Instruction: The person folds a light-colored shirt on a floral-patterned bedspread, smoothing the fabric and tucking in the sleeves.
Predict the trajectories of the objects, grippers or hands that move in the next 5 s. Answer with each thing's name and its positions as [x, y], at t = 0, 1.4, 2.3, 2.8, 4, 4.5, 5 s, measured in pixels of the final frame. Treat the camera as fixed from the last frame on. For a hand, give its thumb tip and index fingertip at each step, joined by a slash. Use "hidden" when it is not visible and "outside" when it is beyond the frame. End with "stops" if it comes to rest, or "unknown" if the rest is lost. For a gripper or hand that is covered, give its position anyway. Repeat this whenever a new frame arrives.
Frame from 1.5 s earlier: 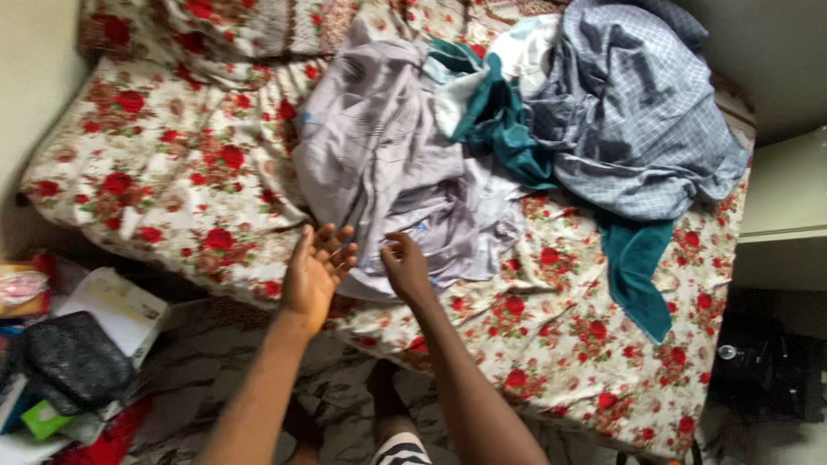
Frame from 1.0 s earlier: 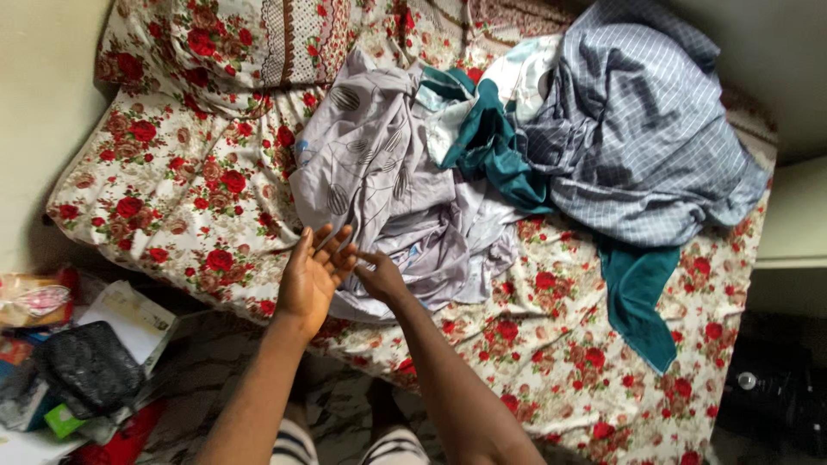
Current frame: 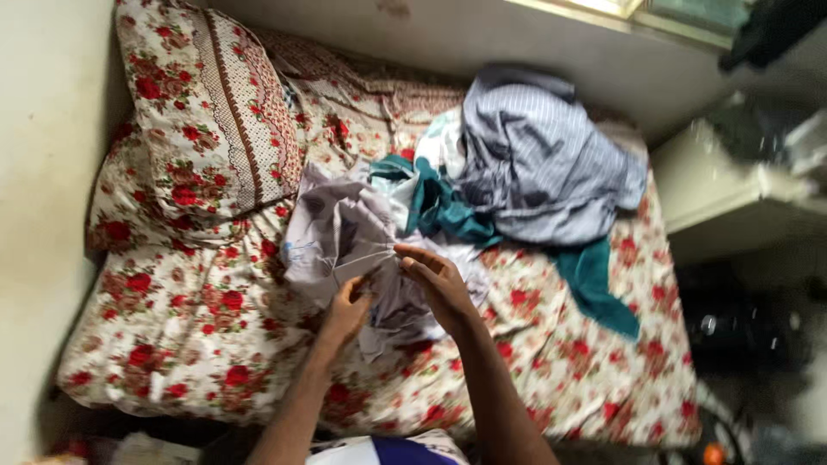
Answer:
light lilac cloth with blue flower print: [368, 252] [369, 251] [396, 238] [403, 222] [432, 238] [448, 181] [410, 237]
left hand: [371, 291]/[365, 277] [377, 253]/[370, 234] [398, 228]/[403, 222] [356, 241]/[340, 229] [424, 164]/[424, 167] [401, 109]/[406, 104] [393, 210]/[380, 182]
right hand: [409, 263]/[399, 251] [440, 256]/[432, 232] [402, 265]/[413, 248] [477, 229]/[469, 226] [423, 231]/[450, 221] [431, 198]/[440, 190] [451, 223]/[439, 219]

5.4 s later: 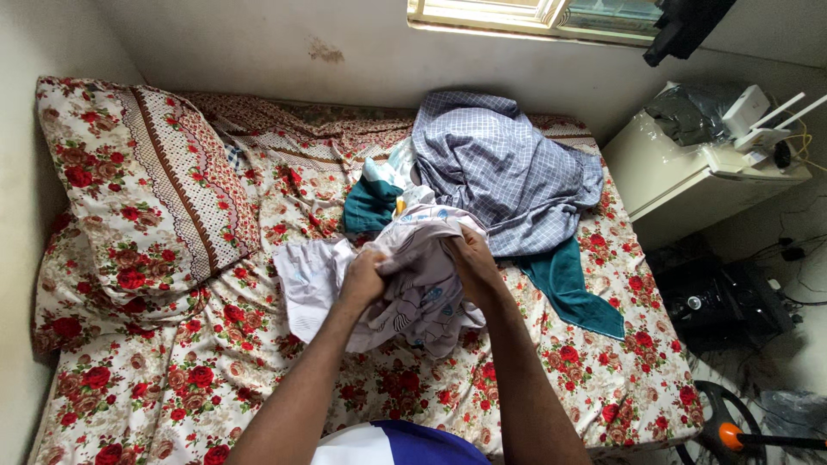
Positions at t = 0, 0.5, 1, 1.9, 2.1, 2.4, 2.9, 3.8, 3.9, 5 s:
light lilac cloth with blue flower print: [403, 278] [383, 279] [433, 201] [429, 250] [433, 255] [426, 251] [435, 253] [421, 239] [421, 244] [404, 254]
left hand: [390, 267]/[383, 251] [296, 182]/[300, 174] [291, 152]/[285, 151] [400, 189]/[397, 170] [352, 242]/[356, 253] [398, 287]/[381, 263] [423, 267]/[411, 255] [394, 180]/[390, 165] [397, 197]/[385, 180] [352, 174]/[368, 175]
right hand: [447, 226]/[430, 230] [447, 285]/[456, 284] [648, 97]/[653, 86] [390, 289]/[393, 286] [435, 244]/[422, 248] [456, 217]/[433, 212] [481, 209]/[457, 202] [428, 226]/[420, 230] [439, 209]/[428, 212] [385, 278]/[395, 251]

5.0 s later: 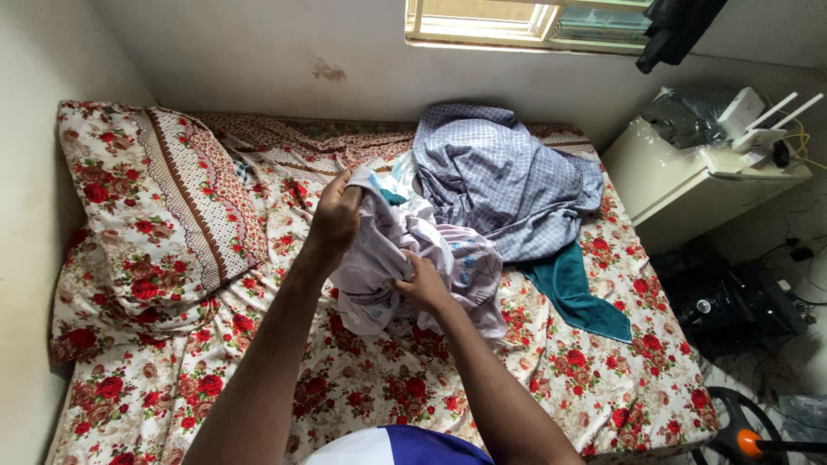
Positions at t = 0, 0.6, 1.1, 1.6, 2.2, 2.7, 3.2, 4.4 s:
light lilac cloth with blue flower print: [407, 258] [412, 212] [410, 282] [420, 258] [412, 193] [396, 257] [393, 272] [385, 281]
left hand: [355, 182]/[370, 183] [315, 150]/[323, 130] [399, 186]/[405, 171] [393, 255]/[396, 250] [339, 71]/[342, 52] [420, 268]/[412, 242] [397, 254]/[403, 247] [378, 251]/[381, 245]
right hand: [390, 282]/[399, 257] [475, 170]/[456, 174] [405, 266]/[397, 266] [456, 209]/[444, 198] [512, 205]/[498, 186] [510, 188]/[482, 181] [491, 209]/[470, 198] [425, 267]/[431, 264]

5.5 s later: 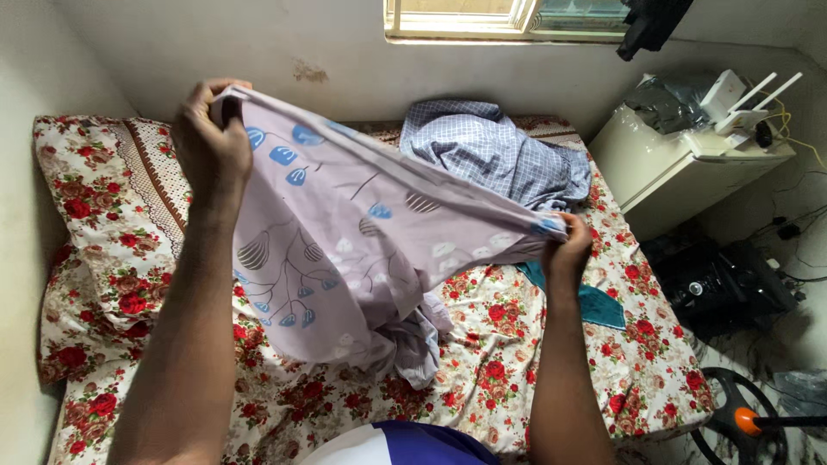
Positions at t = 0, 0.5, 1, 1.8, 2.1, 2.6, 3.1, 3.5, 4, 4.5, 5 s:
light lilac cloth with blue flower print: [362, 232] [363, 268] [362, 263] [366, 287] [366, 283] [367, 282] [365, 289] [366, 288] [355, 282] [370, 291] [372, 280]
left hand: [230, 98]/[235, 91] [243, 174]/[253, 172] [284, 148]/[283, 175] [377, 219]/[381, 208] [364, 203]/[369, 197] [369, 201]/[372, 194] [366, 195]/[368, 188] [373, 197]/[377, 186] [330, 183]/[332, 178] [377, 240]/[371, 222] [364, 235]/[346, 225]
right hand: [559, 221]/[555, 217] [514, 218]/[516, 207] [495, 243]/[503, 237] [397, 224]/[399, 223] [402, 226]/[409, 222] [407, 226]/[407, 227] [394, 252]/[397, 252] [393, 243]/[403, 241] [406, 238]/[408, 239] [429, 202]/[424, 211] [463, 192]/[478, 194]

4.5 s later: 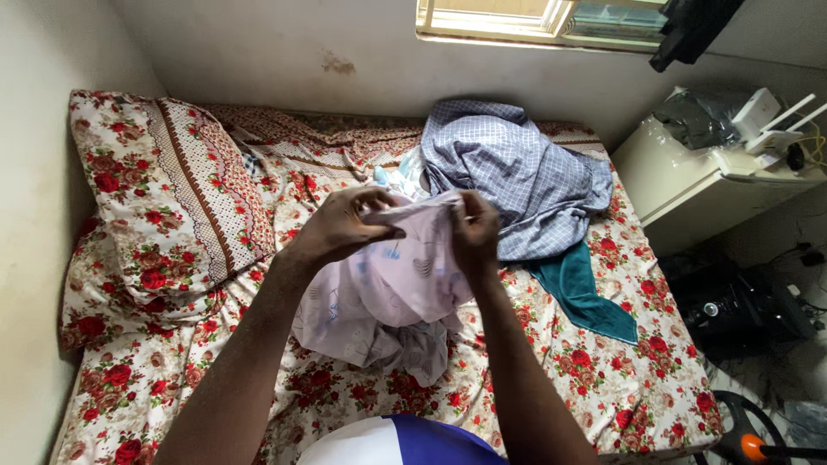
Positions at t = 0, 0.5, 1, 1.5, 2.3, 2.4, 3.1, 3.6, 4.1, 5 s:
light lilac cloth with blue flower print: [388, 284] [390, 274] [388, 270] [386, 270] [385, 284] [384, 284] [367, 264] [366, 257] [376, 287] [367, 269]
left hand: [399, 234]/[394, 216] [385, 228]/[367, 216] [350, 178]/[344, 189] [331, 159]/[328, 156] [417, 206]/[415, 211] [411, 199]/[410, 203] [345, 138]/[344, 144] [348, 172]/[331, 145] [392, 218]/[406, 211] [369, 200]/[359, 166]
right hand: [452, 199]/[446, 208] [487, 192]/[502, 194] [472, 226]/[479, 223] [489, 210]/[484, 209] [439, 235]/[435, 236] [436, 247]/[432, 248] [406, 265]/[417, 256] [466, 195]/[462, 192] [425, 225]/[429, 219] [447, 198]/[447, 203]

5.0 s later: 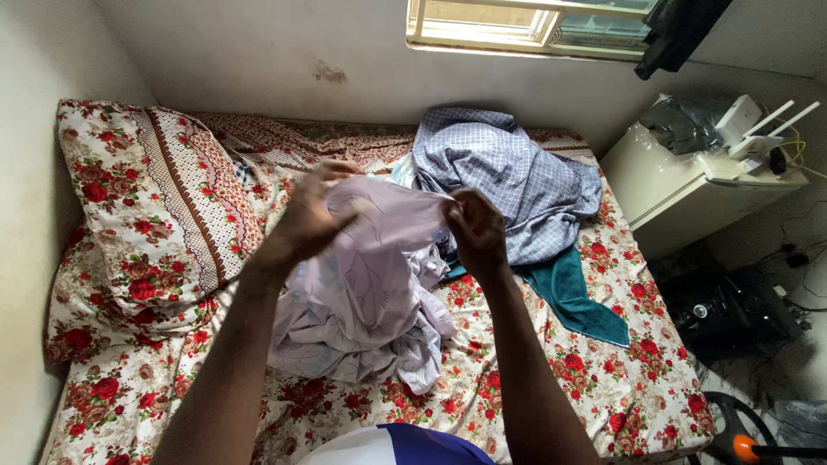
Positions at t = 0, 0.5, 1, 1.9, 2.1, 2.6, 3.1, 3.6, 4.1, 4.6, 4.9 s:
light lilac cloth with blue flower print: [364, 278] [370, 300] [354, 263] [374, 300] [361, 302] [368, 296] [365, 305] [367, 304] [369, 299] [368, 308] [372, 300]
left hand: [366, 209]/[356, 175] [383, 217]/[382, 221] [281, 139]/[276, 142] [402, 241]/[409, 244] [428, 262]/[419, 256] [390, 232]/[393, 231] [418, 254]/[421, 256] [410, 281]/[404, 281] [382, 261]/[381, 268] [398, 254]/[399, 247] [398, 268]/[393, 248]
right hand: [444, 207]/[443, 212] [407, 256]/[402, 242] [469, 228]/[477, 233] [447, 224]/[440, 228] [441, 225]/[430, 229] [471, 218]/[465, 225] [418, 267]/[410, 239] [456, 232]/[453, 230] [487, 222]/[484, 223] [416, 274]/[420, 267] [431, 252]/[432, 253]

